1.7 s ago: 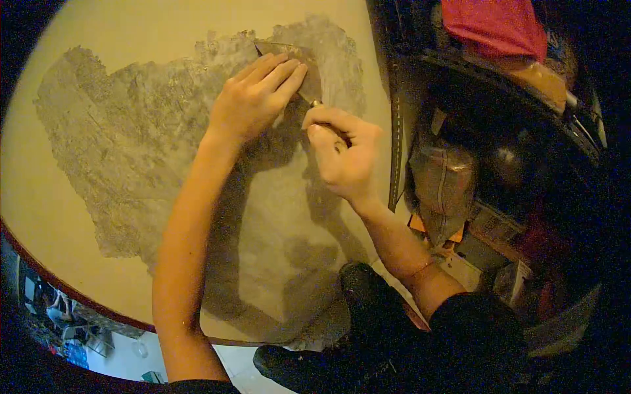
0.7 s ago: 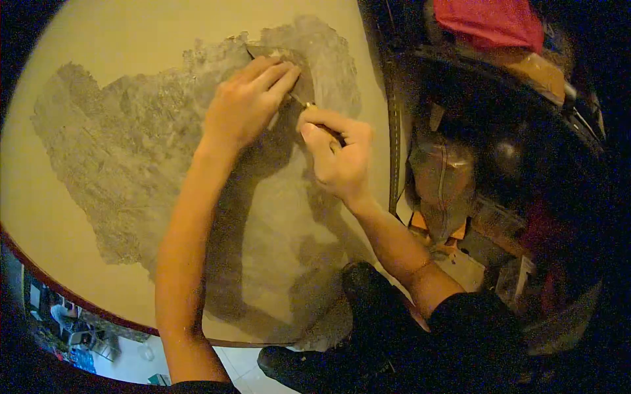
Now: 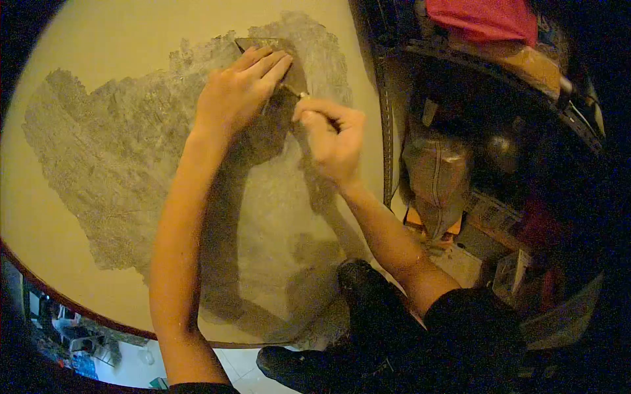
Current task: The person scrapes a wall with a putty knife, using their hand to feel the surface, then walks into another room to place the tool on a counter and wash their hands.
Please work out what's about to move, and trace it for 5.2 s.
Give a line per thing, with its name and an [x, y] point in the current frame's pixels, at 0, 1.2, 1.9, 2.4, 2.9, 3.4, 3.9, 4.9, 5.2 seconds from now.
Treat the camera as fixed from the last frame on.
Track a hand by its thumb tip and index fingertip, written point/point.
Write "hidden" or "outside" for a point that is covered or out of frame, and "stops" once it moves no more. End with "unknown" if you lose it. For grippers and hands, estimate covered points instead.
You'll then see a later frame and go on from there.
putty knife with wooden handle: [293, 86] [306, 96] [301, 92] [298, 92] [294, 80] [292, 87] [295, 90] [303, 82] [305, 81]
left hand: [268, 81]/[284, 58] [279, 85]/[291, 64] [272, 83]/[288, 59] [268, 81]/[285, 58] [269, 74]/[286, 50] [266, 76]/[281, 54] [267, 79]/[283, 56] [276, 73]/[290, 53] [277, 70]/[291, 51]
right hand: [308, 117]/[304, 122] [315, 122]/[311, 127] [302, 124]/[304, 121] [298, 126]/[301, 123] [294, 118]/[299, 118] [290, 118]/[297, 120] [294, 120]/[298, 122] [306, 112]/[312, 122] [307, 109]/[311, 118]

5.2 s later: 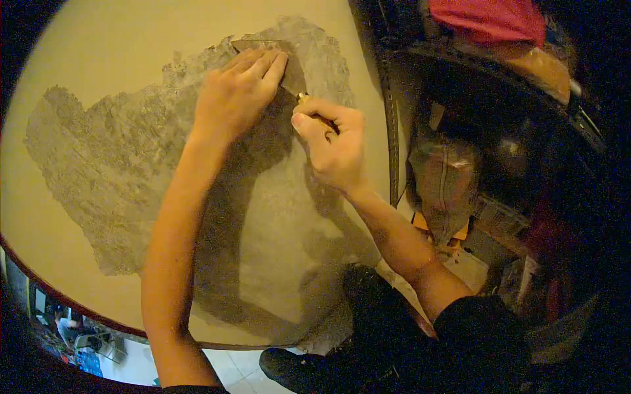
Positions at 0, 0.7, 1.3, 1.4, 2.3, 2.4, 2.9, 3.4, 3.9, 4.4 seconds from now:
putty knife with wooden handle: [293, 88] [297, 83] [294, 83] [286, 77] [326, 313] [322, 316] [327, 312] [333, 310] [328, 309] [326, 310]
left hand: [265, 77]/[280, 55] [267, 76]/[282, 53] [266, 77]/[279, 51] [264, 73]/[278, 48] [311, 317]/[314, 321] [310, 321]/[314, 327] [321, 318]/[324, 324] [329, 312]/[327, 310] [321, 304]/[319, 298] [319, 304]/[316, 298]
right hand: [293, 119]/[299, 128] [299, 118]/[307, 126] [288, 126]/[298, 123] [286, 124]/[294, 120] [347, 333]/[343, 326] [342, 329]/[339, 323] [343, 321]/[343, 315] stops

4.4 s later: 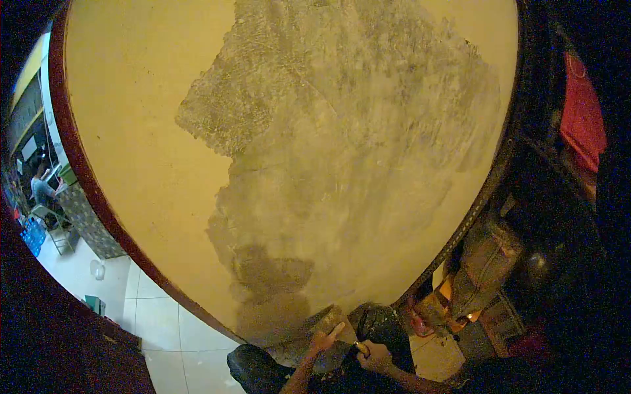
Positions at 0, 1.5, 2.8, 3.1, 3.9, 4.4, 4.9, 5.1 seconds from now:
putty knife with wooden handle: [347, 335] [346, 334] [346, 333] [346, 332] [355, 324] stops
left hand: [343, 325]/[339, 318] [339, 327]/[333, 320] [342, 323]/[336, 313] [342, 322]/[337, 312] [340, 338]/[338, 334] [319, 320]/[317, 320] [329, 328]/[331, 326] [339, 322]/[334, 329]
right hand: [357, 355]/[362, 347] [357, 354]/[361, 346] [356, 352]/[362, 346] [355, 351]/[361, 345] [365, 342]/[369, 341] stops

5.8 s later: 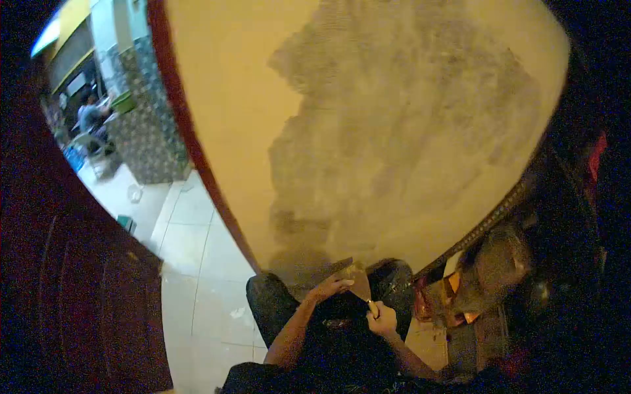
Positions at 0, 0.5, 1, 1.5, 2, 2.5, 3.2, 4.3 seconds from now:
putty knife with wooden handle: [363, 290] [360, 292] [364, 295] [366, 299] [350, 296] [345, 306] [356, 302] [376, 283]
left hand: [352, 279]/[348, 284] [349, 287]/[347, 286] [357, 288]/[352, 286] [354, 289]/[345, 292] [337, 282]/[330, 292] [328, 290]/[326, 285] [342, 286]/[343, 284] [362, 275]/[357, 276]
right hand: [369, 311]/[373, 306] [370, 310]/[372, 305] [371, 310]/[375, 311] [372, 317]/[376, 313] [360, 270]/[363, 264] [340, 286]/[346, 281] [330, 300]/[332, 297] [382, 302]/[377, 302]

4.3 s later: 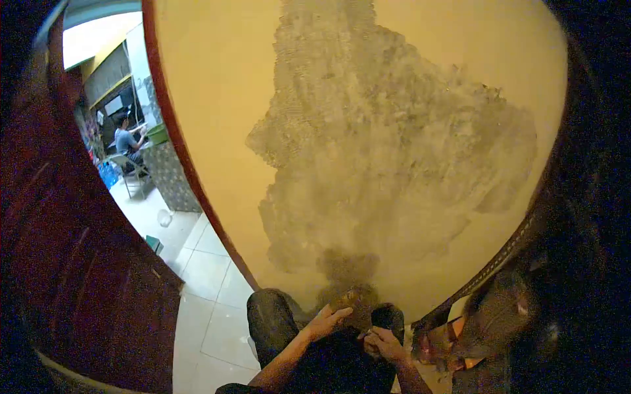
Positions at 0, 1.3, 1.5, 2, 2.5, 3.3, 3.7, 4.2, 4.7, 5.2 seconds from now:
putty knife with wooden handle: [362, 321] [320, 220] [321, 188] [310, 167] [307, 158] [308, 167] [316, 177] [332, 229] [323, 237] [332, 203]
left hand: [348, 312]/[345, 313] [287, 202]/[284, 216] [285, 196]/[276, 184] [299, 189]/[296, 142] [300, 181]/[284, 131] [315, 187]/[292, 135] [304, 196]/[292, 146] [272, 204]/[284, 204] [293, 215]/[299, 205] [304, 174]/[315, 182]
right hand: [364, 339]/[361, 339] [326, 261]/[340, 230] [331, 229]/[331, 199] [317, 206]/[313, 174] [312, 207]/[309, 170] [299, 217]/[298, 179] [317, 231]/[314, 197] [346, 268]/[335, 258] [344, 281]/[351, 249] [337, 239]/[344, 233]

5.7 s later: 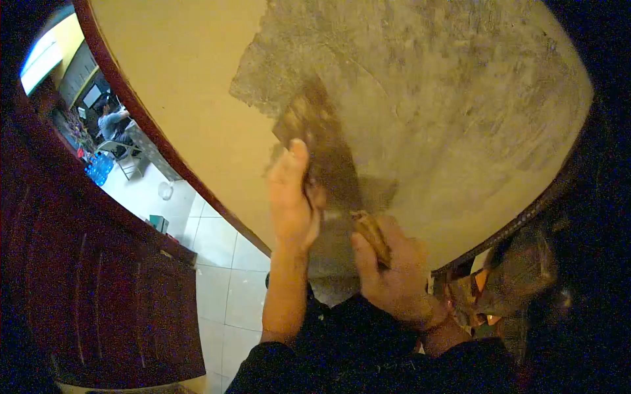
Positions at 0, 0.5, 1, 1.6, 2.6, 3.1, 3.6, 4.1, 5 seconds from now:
putty knife with wooden handle: [342, 185] [324, 172] [325, 177] [337, 176] [327, 174] [311, 163] [287, 158] [332, 187] [329, 183]
left hand: [291, 140]/[305, 162] [281, 132]/[293, 156] [284, 140]/[300, 156] [286, 137]/[309, 153] [274, 136]/[295, 146] [263, 133]/[282, 139] [245, 125]/[263, 142] [282, 143]/[302, 163] [287, 145]/[307, 156]
right hand: [352, 238]/[358, 225] [344, 230]/[353, 208] [346, 236]/[356, 221] [355, 234]/[365, 224] [345, 229]/[354, 218] [337, 221]/[347, 214] [316, 218]/[330, 208] [347, 241]/[356, 224] [354, 240]/[361, 227]

